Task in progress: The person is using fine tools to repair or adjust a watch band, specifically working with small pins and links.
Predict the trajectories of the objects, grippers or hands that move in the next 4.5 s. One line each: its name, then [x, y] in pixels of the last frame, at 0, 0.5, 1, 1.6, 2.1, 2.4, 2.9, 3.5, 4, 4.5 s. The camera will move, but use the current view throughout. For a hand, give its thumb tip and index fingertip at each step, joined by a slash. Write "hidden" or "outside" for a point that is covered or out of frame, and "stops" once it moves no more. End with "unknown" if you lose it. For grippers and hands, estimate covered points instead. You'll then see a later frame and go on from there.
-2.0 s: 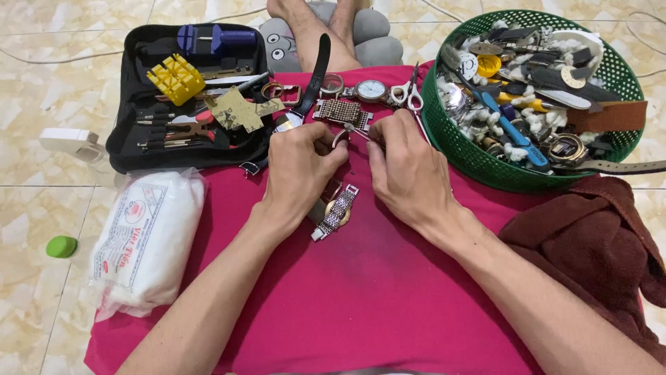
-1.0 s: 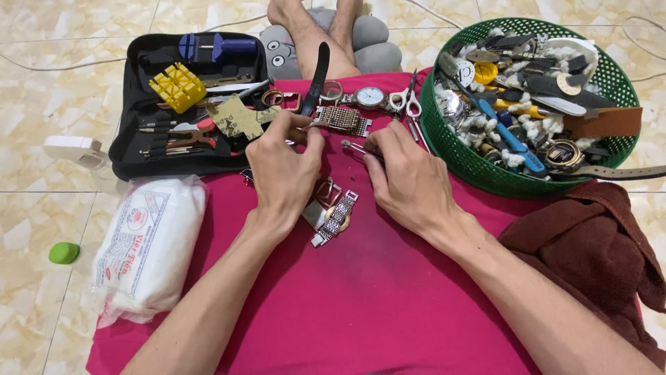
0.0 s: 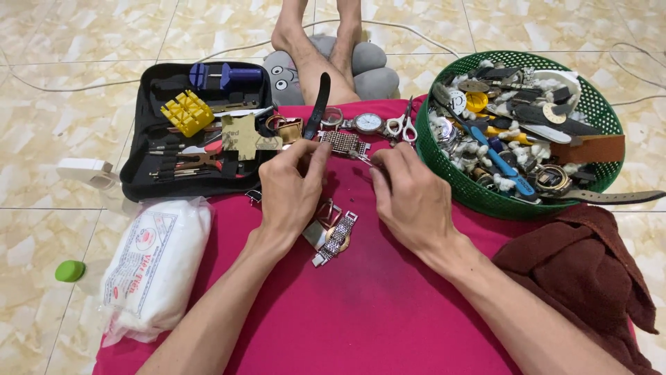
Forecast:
metal tweezers: [368, 162] [365, 169] [400, 182] [382, 180] [371, 180] [367, 194] [373, 174] [380, 175] [382, 167] [373, 170]
white-rimmed watch dial: [320, 146] [325, 144] [331, 147] [342, 161] [335, 150] [337, 154] [335, 152] [334, 151] [337, 152] [344, 162]
small round metal watch part: [354, 154] [348, 168] hidden hidden [353, 168] [342, 187] [348, 183] [361, 166] [376, 142] [380, 148]
left hand: [330, 145]/[332, 156] [323, 141]/[332, 136] [323, 143]/[332, 136] [346, 167]/[345, 153] [328, 154]/[327, 146] [330, 158]/[331, 149] [327, 156]/[329, 148] [324, 154]/[325, 146] [328, 156]/[329, 149] [334, 162]/[339, 153]
right hand: [372, 168]/[373, 160] [370, 170]/[368, 167] [323, 207]/[326, 195] [357, 173]/[357, 162] [378, 182]/[363, 176] [368, 202]/[355, 192] [373, 171]/[362, 157] [362, 170]/[362, 155] [386, 159]/[376, 150] [385, 172]/[382, 161]

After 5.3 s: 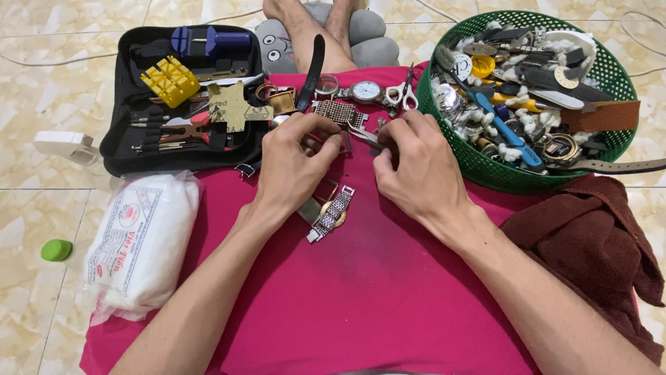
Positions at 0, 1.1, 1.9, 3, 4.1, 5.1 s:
metal tweezers: [373, 141] [371, 108] stops
white-rimmed watch dial: [344, 141] [342, 150] [350, 148] [352, 146] [350, 150] [352, 152]
left hand: [335, 139]/[340, 130] [342, 156]/[343, 149] [349, 163]/[349, 152] stops
right hand: [386, 153]/[383, 142] [373, 146]/[371, 142] [363, 142]/[353, 133] [365, 136]/[356, 127] [355, 146]/[348, 134] [357, 144]/[355, 129]

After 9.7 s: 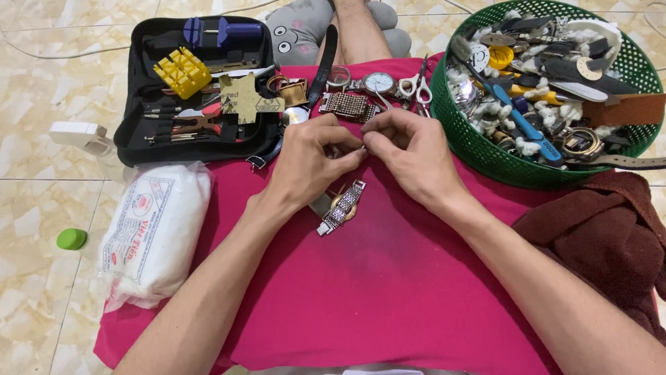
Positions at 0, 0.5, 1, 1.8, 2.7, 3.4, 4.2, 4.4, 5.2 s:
right hand: [371, 138]/[363, 128] [374, 137]/[366, 126] [378, 136]/[374, 125] [377, 134]/[379, 124] [379, 133]/[380, 122] [381, 134]/[379, 123] [377, 138]/[376, 126] [381, 132]/[380, 122] [385, 130]/[387, 120]

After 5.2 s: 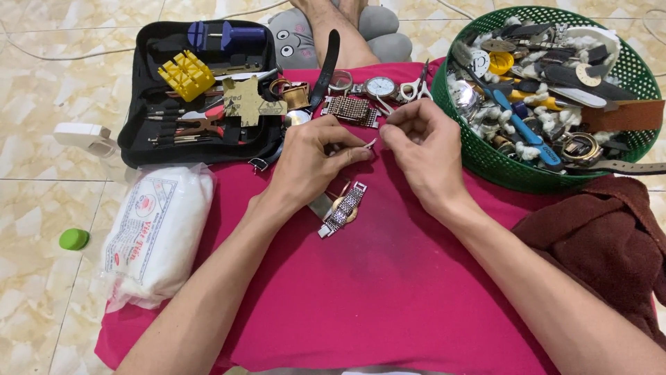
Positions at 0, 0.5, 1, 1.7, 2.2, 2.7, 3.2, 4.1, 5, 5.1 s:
right hand: [386, 132]/[387, 122] [382, 133]/[383, 125] [383, 135]/[383, 125] [379, 143]/[378, 132] [383, 138]/[384, 128] [376, 145]/[376, 134] [374, 146]/[375, 135] [380, 139]/[378, 132] [381, 139]/[370, 128] [378, 138]/[367, 132]

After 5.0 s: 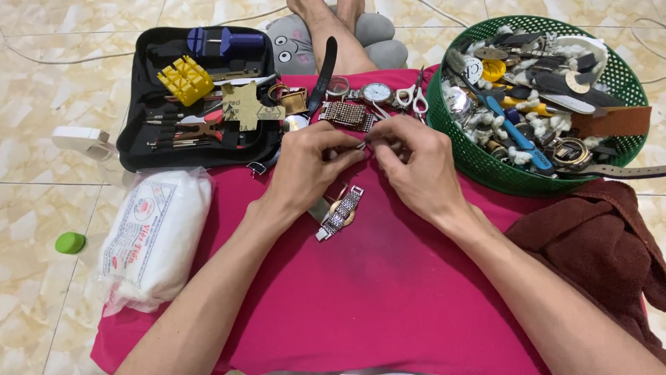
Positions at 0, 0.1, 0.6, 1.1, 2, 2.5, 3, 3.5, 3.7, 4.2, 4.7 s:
left hand: [360, 155]/[361, 143] [359, 154]/[360, 144] [357, 154]/[356, 148] [356, 155]/[351, 153] stops
right hand: [382, 144]/[370, 133] [379, 143]/[367, 137] [376, 139]/[372, 132] [366, 152]/[364, 146] [361, 154]/[358, 149] [361, 153]/[359, 150] [358, 157]/[357, 154] [361, 156]/[362, 153] [359, 159]/[359, 156] [364, 155]/[362, 152] [364, 153]/[364, 150]

